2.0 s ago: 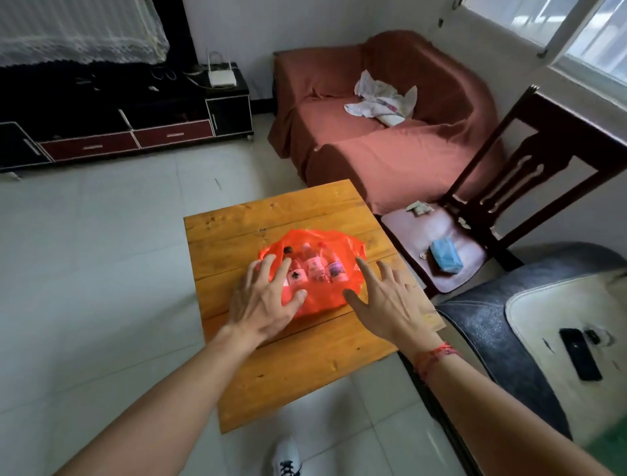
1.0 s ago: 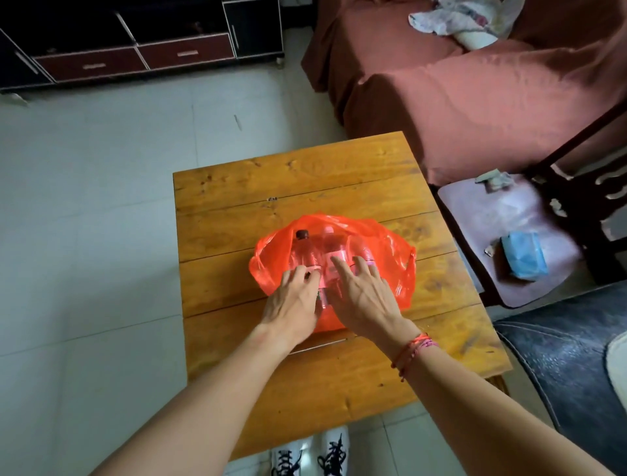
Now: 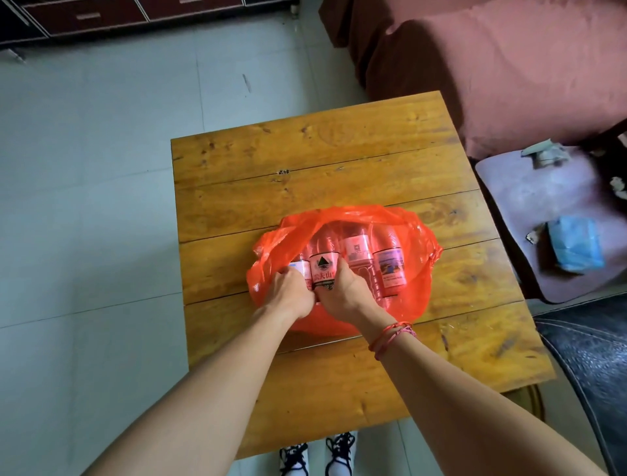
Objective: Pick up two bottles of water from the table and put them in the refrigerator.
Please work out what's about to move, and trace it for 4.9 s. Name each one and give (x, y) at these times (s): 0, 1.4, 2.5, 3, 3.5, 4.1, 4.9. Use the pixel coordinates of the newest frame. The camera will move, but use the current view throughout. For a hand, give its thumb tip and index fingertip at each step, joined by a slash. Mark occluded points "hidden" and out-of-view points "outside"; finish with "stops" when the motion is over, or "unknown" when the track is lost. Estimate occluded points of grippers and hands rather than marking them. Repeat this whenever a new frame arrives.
red-capped water bottle with red and white label: (300, 270) (302, 261) (332, 199) hidden hidden hidden hidden
green-capped water bottle: (325, 265) (331, 266) (528, 221) hidden hidden hidden hidden
left hand: (305, 293)/(293, 279) (306, 243)/(287, 248) unknown
right hand: (320, 286)/(333, 267) (324, 279)/(340, 250) (548, 375)/(484, 278) unknown

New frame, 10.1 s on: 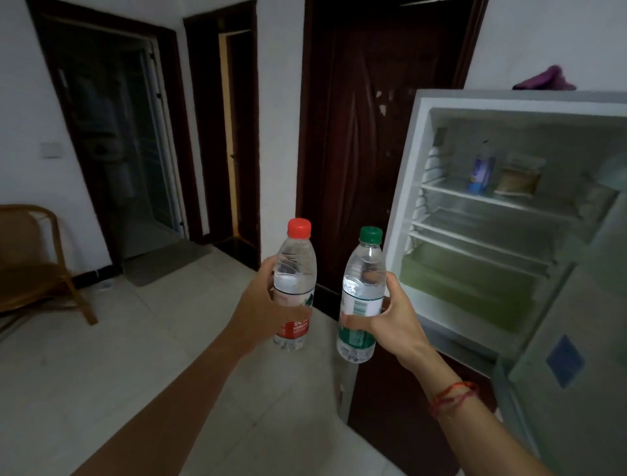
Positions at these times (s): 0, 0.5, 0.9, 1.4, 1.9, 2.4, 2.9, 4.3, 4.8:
red-capped water bottle with red and white label: (294, 285) (343, 243) (408, 234) (487, 264) (527, 318) (538, 335) (554, 361) outside outside
green-capped water bottle: (362, 295) (387, 249) (444, 239) (504, 272) (524, 322) (542, 343) (565, 374) outside outside
left hand: (312, 305)/(296, 262) (349, 256)/(345, 226) (409, 243)/(411, 216) (471, 264)/(483, 241) (494, 305)/(522, 285) (509, 323)/(540, 304) (529, 351)/(558, 331) (570, 474)/(618, 464) (563, 473)/(616, 465)
right hand: (343, 323)/(362, 279) (370, 264)/(388, 241) (426, 252)/(447, 230) (478, 274)/(517, 265) (489, 311)/(545, 322) (508, 333)/(557, 342) (530, 363)/(583, 370) outside outside

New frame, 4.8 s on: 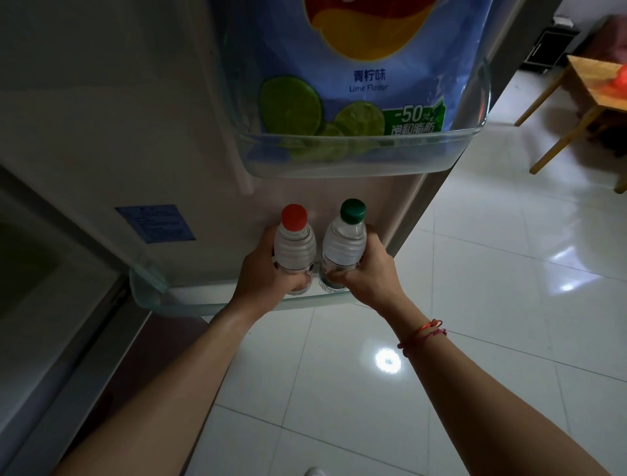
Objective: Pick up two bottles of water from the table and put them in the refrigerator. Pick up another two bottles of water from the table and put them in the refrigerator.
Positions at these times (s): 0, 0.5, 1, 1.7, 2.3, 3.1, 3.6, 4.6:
left hand: (311, 279)/(294, 231) (310, 278)/(296, 233) (278, 288)/(243, 228) (250, 328)/(201, 221) (493, 419)/(442, 243) outside outside outside
right hand: (326, 274)/(347, 234) (323, 268)/(355, 226) (335, 285)/(375, 219) (350, 311)/(400, 206) outside unknown

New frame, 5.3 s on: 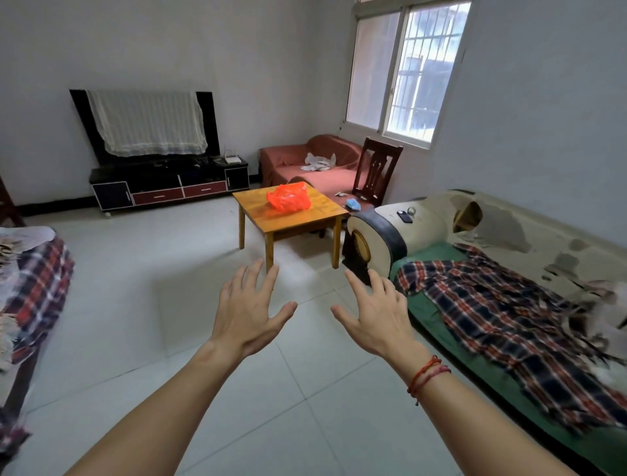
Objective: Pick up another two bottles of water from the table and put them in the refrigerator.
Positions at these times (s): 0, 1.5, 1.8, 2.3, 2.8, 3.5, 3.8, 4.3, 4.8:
left hand: (292, 301)/(274, 265) (296, 172)/(287, 168) (294, 164)/(286, 162) (286, 165)/(281, 165) (284, 171)/(279, 170) (290, 186)/(285, 185) (295, 192)/(291, 195) (301, 197)/(292, 201) (296, 195)/(289, 198)
right hand: (334, 301)/(350, 266) (310, 174)/(315, 167) (306, 169)/(310, 162) (296, 167)/(300, 162) (293, 170)/(298, 167) (294, 188)/(293, 186) (296, 192)/(300, 194) (302, 199)/(305, 199) (298, 199)/(303, 199)

